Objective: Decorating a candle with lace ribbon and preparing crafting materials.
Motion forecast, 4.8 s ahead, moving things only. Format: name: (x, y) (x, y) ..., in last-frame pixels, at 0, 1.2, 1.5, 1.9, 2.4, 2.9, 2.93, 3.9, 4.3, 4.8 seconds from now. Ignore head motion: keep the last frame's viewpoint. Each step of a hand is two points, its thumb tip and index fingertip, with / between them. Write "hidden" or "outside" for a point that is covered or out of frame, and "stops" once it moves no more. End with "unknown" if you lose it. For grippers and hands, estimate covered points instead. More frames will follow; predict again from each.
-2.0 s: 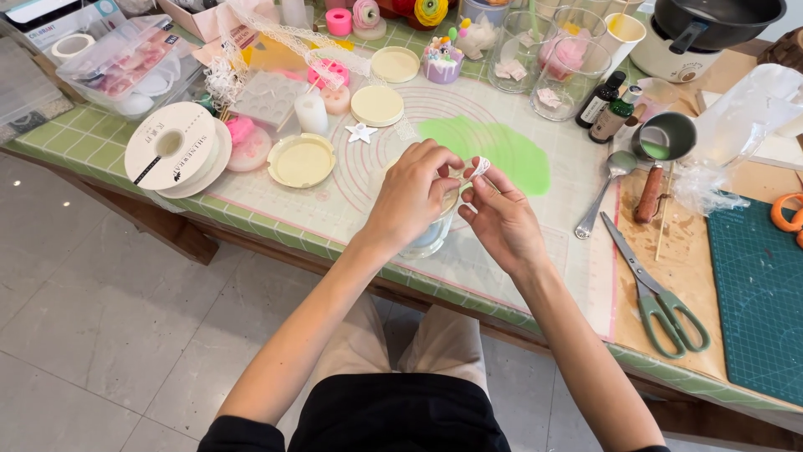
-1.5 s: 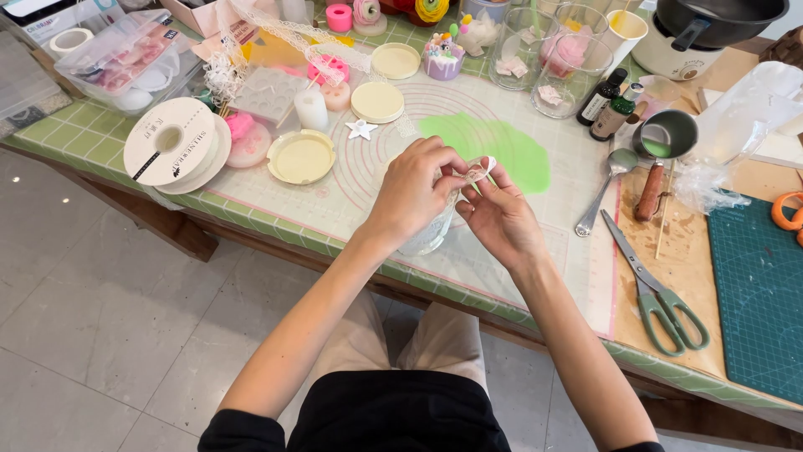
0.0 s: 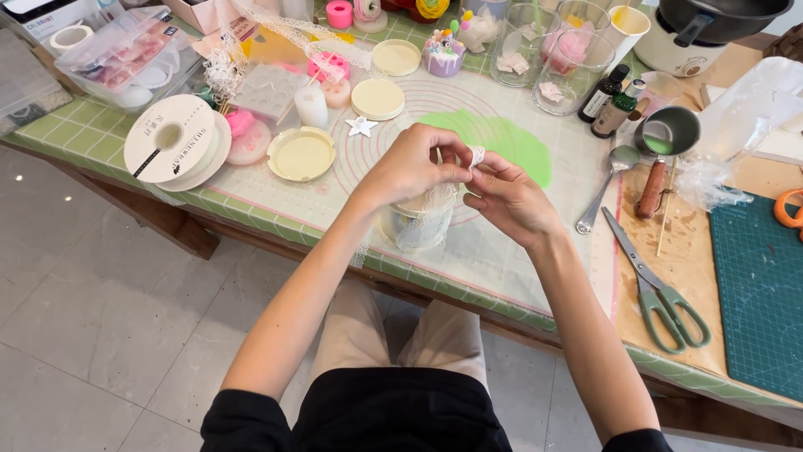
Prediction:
white lace ribbon: (472, 161) (473, 164) (472, 168) (474, 167) (465, 169) (440, 176) (440, 177) (440, 174) (432, 178) (446, 176)
left hand: (466, 178)/(466, 163) (462, 171)/(454, 171) (460, 177)/(453, 179) (459, 184)/(456, 176) (447, 177)/(451, 154) (407, 169)/(415, 150) (406, 170)/(414, 151) (470, 255)/(479, 243) (457, 259)/(466, 248) (390, 172)/(365, 152)
right hand: (478, 173)/(471, 159) (484, 175)/(477, 175) (496, 159)/(486, 169) (493, 156)/(482, 159) (495, 158)/(477, 154) (496, 161)/(487, 167) (495, 161)/(487, 168) (449, 156)/(444, 125) (446, 139)/(446, 116) (472, 166)/(469, 159)

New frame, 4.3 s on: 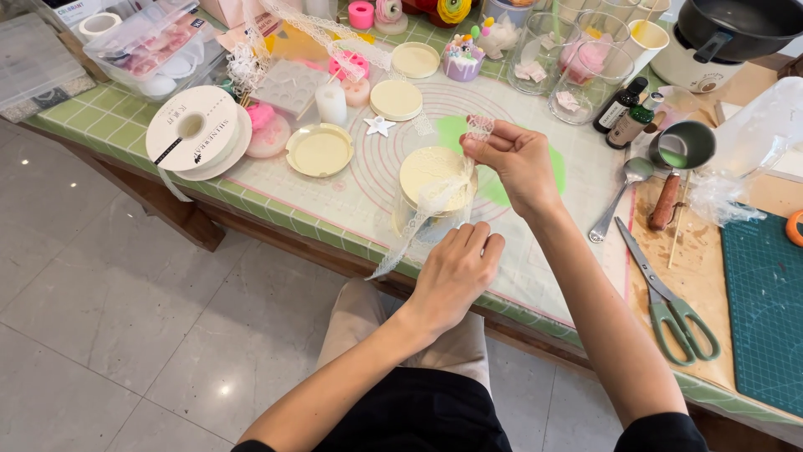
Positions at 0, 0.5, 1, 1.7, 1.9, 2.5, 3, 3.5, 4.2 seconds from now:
left hand: (475, 263)/(486, 252) (416, 174)/(392, 153) (414, 172)/(402, 177) (432, 167)/(420, 164) (435, 157)/(427, 154) (439, 152)/(436, 153) (433, 143)/(430, 147) (429, 140)/(430, 142) (414, 155)/(401, 161)
right hand: (469, 145)/(469, 122) (494, 173)/(490, 165) (465, 152)/(462, 150) (460, 151)/(457, 146) (461, 153)/(461, 152) (473, 155)/(461, 153) (466, 197)/(465, 155) (444, 197)/(464, 142) (479, 173)/(477, 171)

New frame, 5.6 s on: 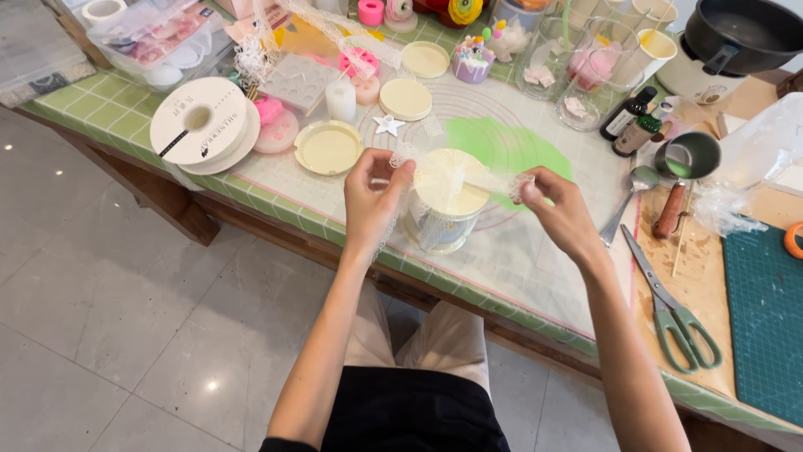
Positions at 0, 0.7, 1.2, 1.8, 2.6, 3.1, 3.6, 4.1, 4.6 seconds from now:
white lace ribbon: (458, 177) (452, 176) (450, 176) (441, 178) (478, 178) (484, 190) (495, 189) stops
left hand: (412, 164)/(401, 165) (479, 211)/(468, 212) (445, 219)/(433, 207) (379, 183)/(372, 191) (463, 187)/(467, 172) (467, 184)/(461, 183) stops
right hand: (523, 184)/(521, 187) (480, 171)/(468, 161) (462, 186)/(463, 173) (464, 188)/(464, 179) (483, 212)/(510, 173) (509, 217)/(507, 230) (533, 211)/(523, 226) (546, 216)/(533, 232) (548, 222)/(546, 244)

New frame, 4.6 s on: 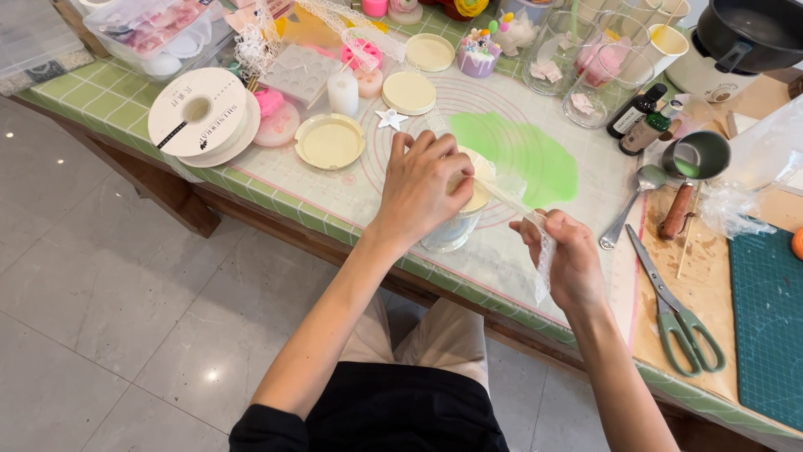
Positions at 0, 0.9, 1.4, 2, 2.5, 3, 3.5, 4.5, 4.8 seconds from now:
white lace ribbon: (494, 188) (465, 183) (469, 180) (485, 192) (470, 179) (462, 177) stops
clear cylindrical candle box with cream lid: (457, 216) (457, 216) (457, 216) (457, 216) (457, 216) (439, 201) (434, 203) (442, 198) (443, 198)
left hand: (468, 181)/(463, 180) (411, 173)/(403, 190) (410, 159)/(384, 135) (459, 186)/(458, 180) (458, 202)/(443, 129) (454, 202)/(423, 143) (452, 201)/(414, 142) (394, 193)/(406, 187) (404, 208)/(407, 192)
right hand: (551, 219)/(548, 241) (516, 214)/(513, 227) (517, 211)/(518, 226) (508, 222)/(507, 238) (488, 233)/(510, 190) (448, 225)/(487, 184) (445, 221)/(484, 186) (464, 248)/(476, 216) (443, 248)/(466, 217)

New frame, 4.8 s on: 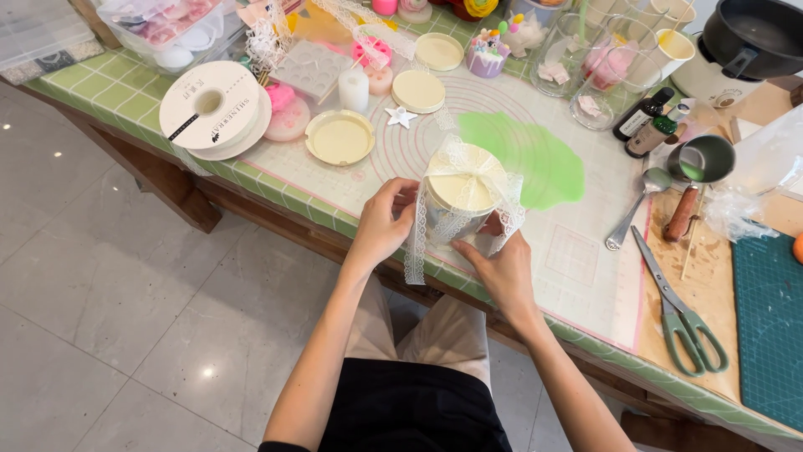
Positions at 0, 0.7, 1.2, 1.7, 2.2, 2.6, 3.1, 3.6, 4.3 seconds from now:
white lace ribbon: (474, 175) (473, 169) (468, 170) (468, 165) (466, 166) (467, 168) (463, 174) (465, 174) (451, 170)
left hand: (417, 204)/(421, 189) (461, 149)/(441, 155) (439, 154)/(426, 166) (432, 146)/(423, 160) (433, 147)/(422, 162) (434, 185)/(419, 163) (450, 208)/(431, 181) (441, 211)/(431, 202) (439, 190)/(444, 183)
right hand: (455, 245)/(478, 215) (519, 181)/(514, 186) (510, 166)/(517, 178) (515, 171)/(522, 182) (527, 170)/(522, 181) (502, 198)/(499, 213) (505, 209)/(499, 220) (524, 208)/(520, 201) (458, 164)/(462, 160)

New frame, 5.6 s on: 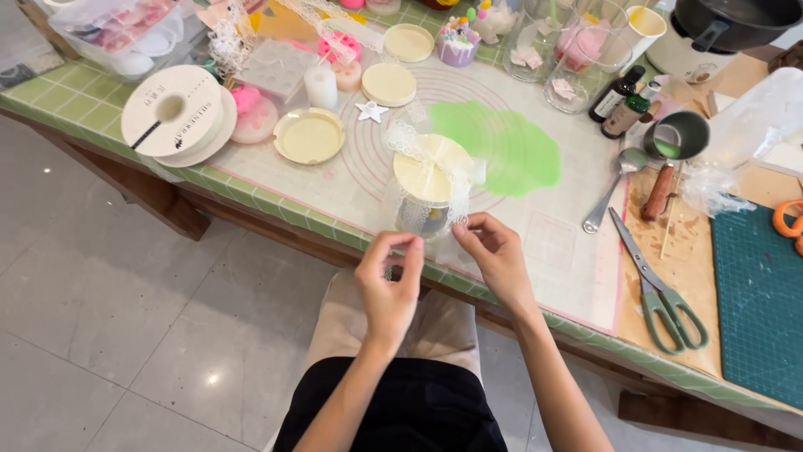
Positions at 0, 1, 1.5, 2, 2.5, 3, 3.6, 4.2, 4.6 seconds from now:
white lace ribbon: (429, 163) (436, 166) (433, 161) (437, 158) (445, 170) (444, 163) stops
green-handled scissors: (657, 288) (657, 288) (657, 288) (657, 282) (686, 287) (549, 212) (503, 191) (499, 217) (630, 309)
left hand: (420, 242)/(417, 239) (436, 254)/(446, 252) (434, 252)/(440, 248) (430, 260)/(428, 265) (484, 257)/(482, 261) (477, 259)/(479, 259) (476, 263)/(468, 262) (478, 261)/(484, 254) (468, 263)/(481, 259)
right hand: (459, 229)/(457, 230) (469, 150)/(471, 153) (461, 141)/(464, 140) (657, 312)/(676, 304) (695, 306)/(686, 311) (532, 254)/(541, 239) (490, 226)/(503, 216) (510, 257)/(510, 242) (622, 338)/(639, 332)

